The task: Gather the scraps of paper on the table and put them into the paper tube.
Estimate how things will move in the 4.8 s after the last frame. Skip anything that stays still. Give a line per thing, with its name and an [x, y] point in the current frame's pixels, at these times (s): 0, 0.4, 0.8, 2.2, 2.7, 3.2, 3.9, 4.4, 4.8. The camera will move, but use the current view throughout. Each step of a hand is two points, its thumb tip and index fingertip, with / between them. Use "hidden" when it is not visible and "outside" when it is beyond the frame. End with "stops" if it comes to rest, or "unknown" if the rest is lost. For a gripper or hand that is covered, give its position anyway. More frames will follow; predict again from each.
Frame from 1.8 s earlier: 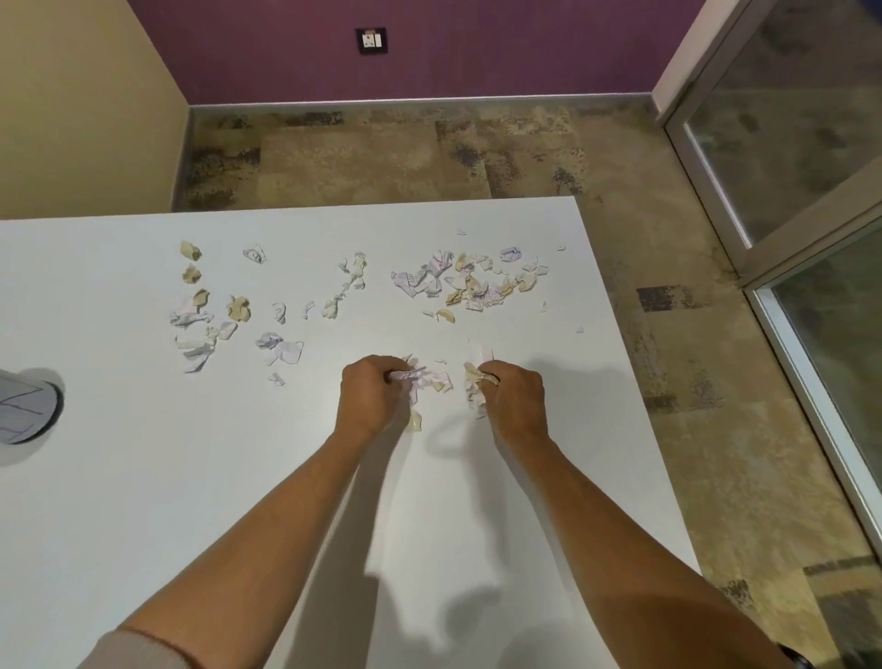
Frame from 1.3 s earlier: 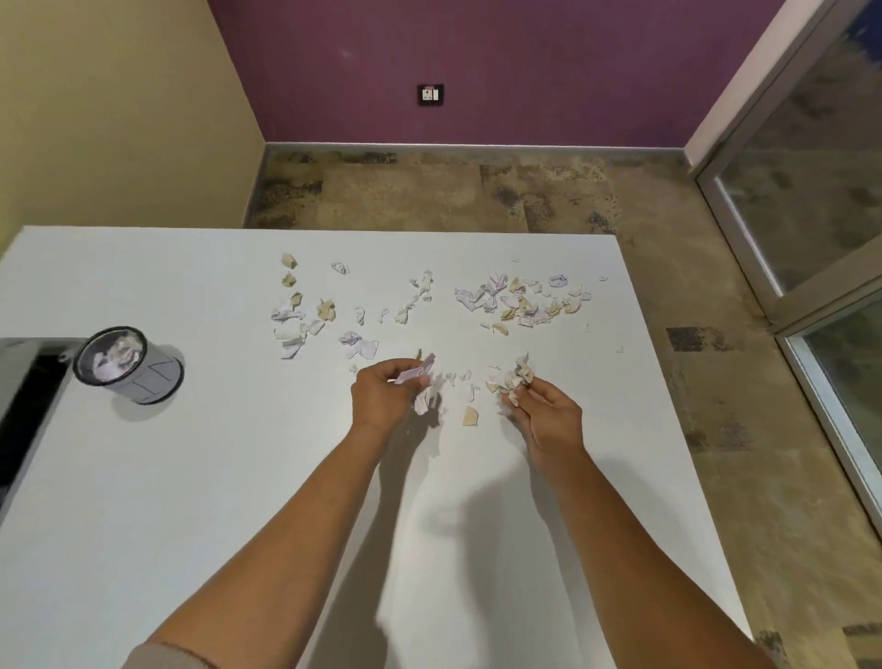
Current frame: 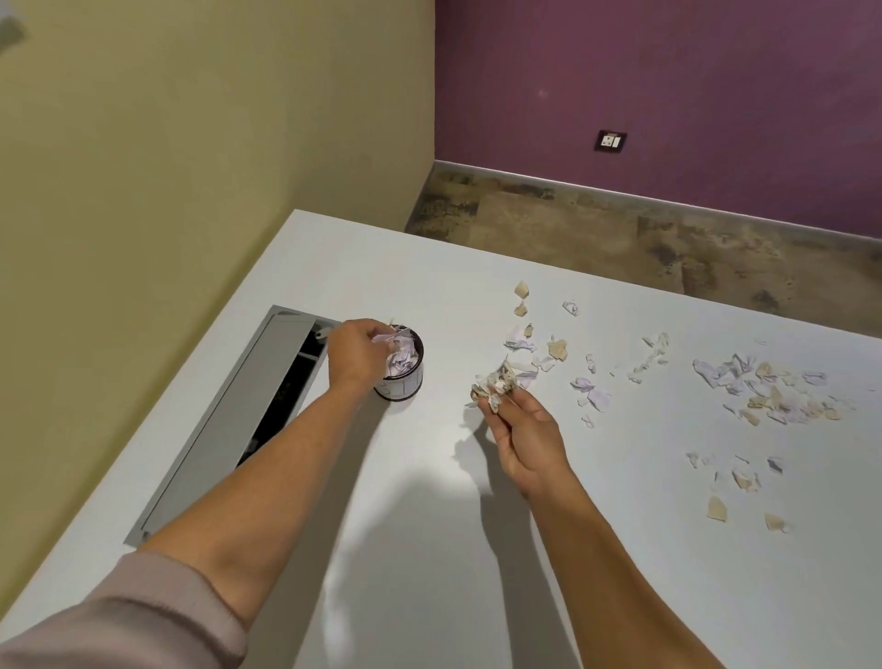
bunch of cream and white paper scraps: [496, 386] [483, 385] [481, 386] [443, 380] [406, 334] [379, 364] stops
left hand: [393, 344]/[395, 336] [396, 353]/[396, 353] [400, 354]/[394, 350] [389, 427]/[387, 416] [417, 460]/[403, 430] [419, 456]/[400, 427] [420, 458]/[403, 430] stops
right hand: [494, 400]/[494, 386] [480, 396]/[477, 382] [477, 397]/[475, 382] [438, 390]/[440, 375] [404, 344]/[405, 330] [398, 362]/[388, 359] [399, 347]/[383, 349] [388, 356]/[378, 354] [401, 348]/[377, 341]

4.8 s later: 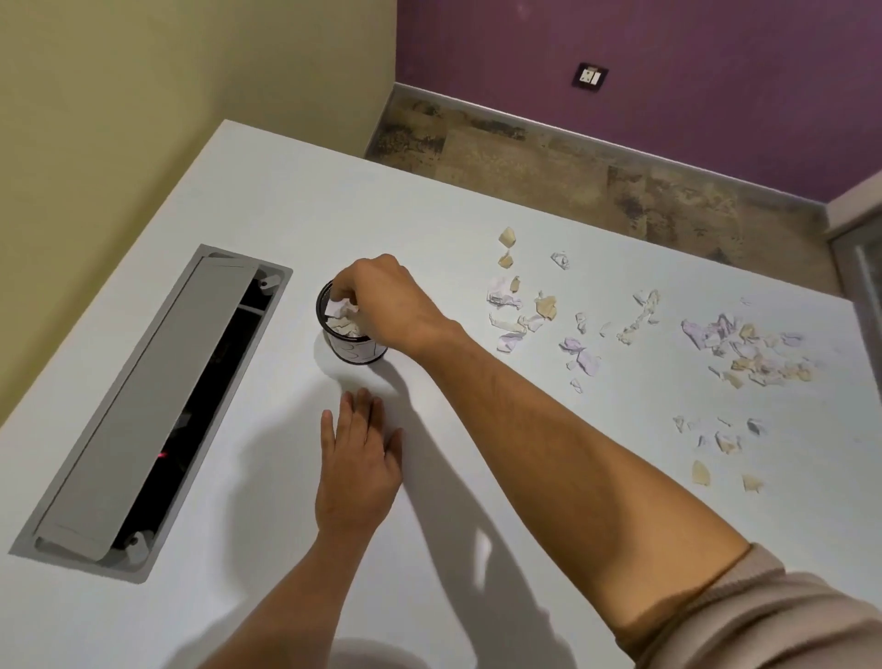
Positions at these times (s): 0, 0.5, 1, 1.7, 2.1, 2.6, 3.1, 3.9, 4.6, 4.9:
small bunch of lilac paper scraps: [579, 355] [579, 355] [579, 355] [606, 382] [612, 394] [624, 436] [638, 438] [611, 430] [442, 340] [368, 305]
small bunch of white and tan paper scraps: [726, 444] [726, 444] [709, 448] [668, 419] [669, 427] [647, 434] [649, 441] [663, 443] [518, 364] [448, 324]
left hand: [390, 432]/[372, 406] [387, 437]/[383, 410] [546, 392]/[513, 356] [618, 391]/[597, 355] [626, 366]/[597, 318] [643, 452]/[645, 425] [666, 453]/[636, 412] [616, 435]/[629, 437] [452, 337]/[450, 323] [375, 305]/[378, 301]
right hand: [372, 305]/[340, 294] [523, 338]/[515, 318] [756, 448]/[755, 432] [687, 428]/[697, 394] [713, 404]/[704, 378] [687, 446]/[665, 419] [664, 450]/[681, 424] [666, 452]/[668, 448] [520, 368]/[518, 355] [441, 325]/[441, 315]

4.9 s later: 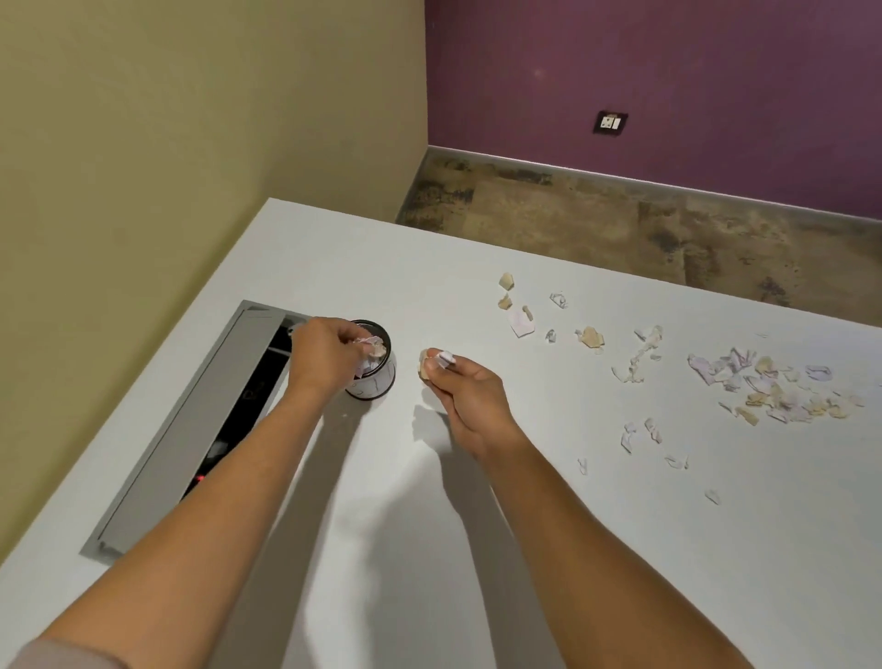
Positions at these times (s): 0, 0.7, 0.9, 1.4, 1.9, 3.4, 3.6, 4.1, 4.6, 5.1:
small bunch of white and tan paper scraps: [437, 363] [418, 367] [415, 366] [395, 355] [363, 350] [376, 347] [376, 347] hidden hidden hidden
bunch of white and yellow paper scraps: [763, 401] [763, 401] [763, 401] [763, 401] [763, 401] [763, 401] [763, 401] [771, 398] [705, 403] [675, 448]
left hand: [373, 347]/[373, 344] [370, 351]/[375, 347] [372, 347]/[383, 339] [379, 422]/[385, 417] [424, 471]/[425, 438] [598, 517]/[566, 463] [619, 490]/[591, 446] [647, 382]/[628, 351] [655, 407]/[654, 389] [660, 477]/[653, 413]
right hand: [424, 364]/[425, 355] [406, 372]/[408, 362] [402, 372]/[403, 362] [380, 365]/[386, 354] [376, 348]/[369, 360] [698, 515]/[732, 496] [675, 488]/[714, 462] [747, 411]/[768, 393] [700, 418]/[694, 396] [690, 460]/[715, 425]

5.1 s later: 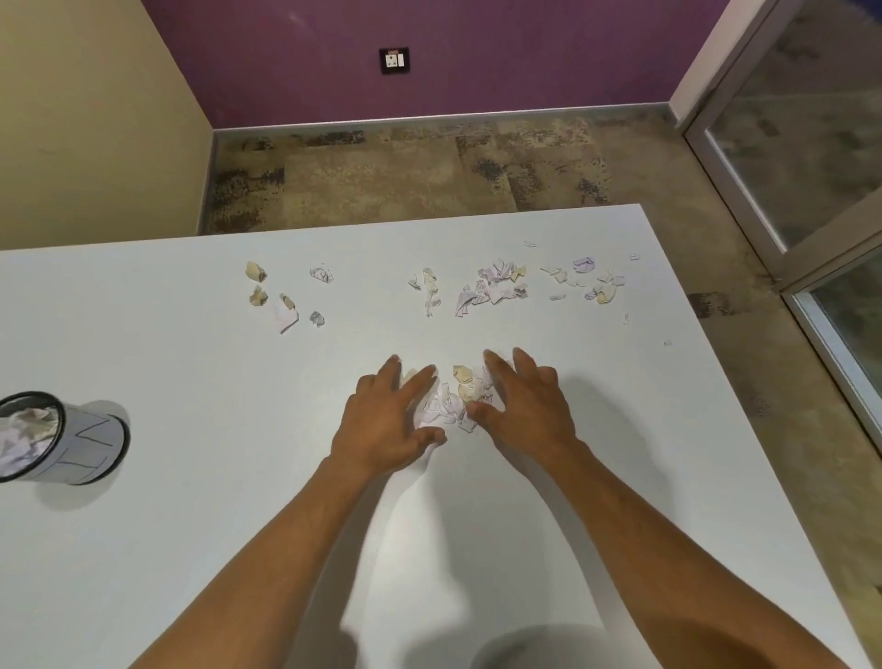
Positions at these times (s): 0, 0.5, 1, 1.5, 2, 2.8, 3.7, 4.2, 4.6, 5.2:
small bunch of white paper scraps: [437, 406] [442, 414] [424, 412] [264, 436] outside [91, 424] [24, 443] stops
bunch of white and yellow paper scraps: [471, 389] [463, 404] [467, 410] [348, 426] [113, 443] [96, 437] [95, 424] [34, 412] [35, 421] [42, 435]
left hand: [444, 432]/[428, 366] [425, 416]/[435, 423] [413, 420]/[415, 409] [265, 458]/[256, 440] outside [45, 424]/[59, 419] [48, 508]/[57, 497] [162, 542]/[167, 503] [165, 542]/[166, 503] [169, 544]/[164, 510]
right hand: [471, 401]/[490, 354] [468, 414]/[460, 413] [457, 405]/[459, 401] [334, 441]/[328, 437] [61, 468]/[51, 462] [42, 453]/[34, 450] [40, 443]/[46, 431] [0, 419]/outside [12, 429]/outside [13, 445]/[25, 436]

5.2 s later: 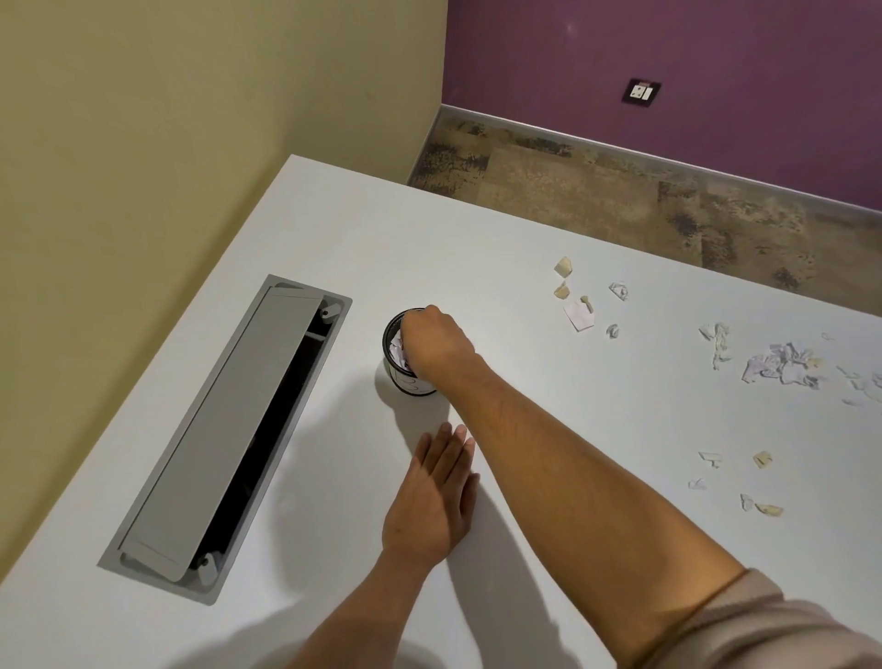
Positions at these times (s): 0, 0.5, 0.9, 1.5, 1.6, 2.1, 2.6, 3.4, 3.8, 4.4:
bunch of white and yellow paper scraps: [401, 345] [408, 337] [422, 339] stops
group of tan and white paper scraps: [582, 301] [582, 301] [582, 301] [582, 301] [582, 301] [582, 301] [582, 301] [574, 291] [610, 309] [660, 402]
few small tan and white paper scraps: [755, 486] [755, 486] [755, 486] [755, 486] [755, 486] [680, 457] [658, 444] stops
left hand: [474, 478]/[472, 447] [475, 481]/[474, 447] [472, 474]/[463, 453] [644, 501]/[611, 447] [644, 501]/[612, 442] [643, 499]/[615, 441] [638, 497]/[615, 440] [599, 291]/[566, 263] [636, 294]/[631, 282] [675, 401]/[676, 393]
right hand: [412, 350]/[411, 344] [435, 357]/[423, 360] [540, 385]/[532, 368] [759, 537]/[811, 529] [760, 533]/[809, 523] [699, 485]/[714, 439] [687, 474]/[708, 431] [758, 494]/[764, 468] stops

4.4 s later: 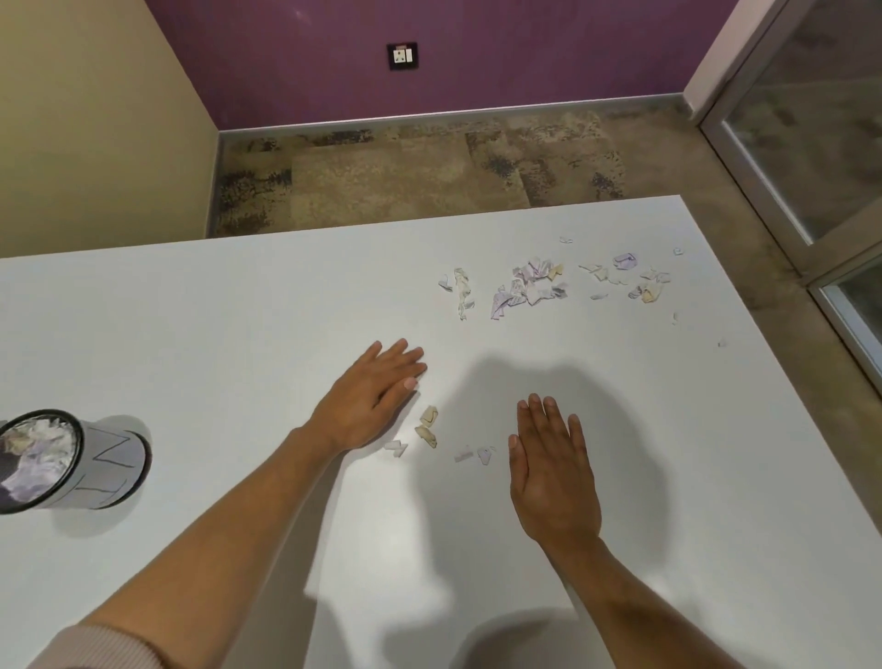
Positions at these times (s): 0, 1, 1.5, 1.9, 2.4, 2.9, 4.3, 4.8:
pile of lilac and white paper scraps: [529, 286] [529, 286] [529, 286] [529, 286] [529, 286] [509, 293] [494, 352] [494, 352]
left hand: [409, 376]/[423, 363] [433, 429]/[409, 387] [436, 430]/[407, 388] [434, 432]/[406, 386] [435, 430]/[407, 388] [434, 433]/[403, 385] [437, 432]/[402, 394] [436, 430]/[401, 395]
right hand: [517, 438]/[528, 403] [690, 340]/[741, 335] [623, 331]/[623, 312] [625, 281]/[652, 261] [610, 280]/[615, 263] [538, 275]/[534, 264] [564, 336]/[570, 309] [639, 283]/[647, 269]

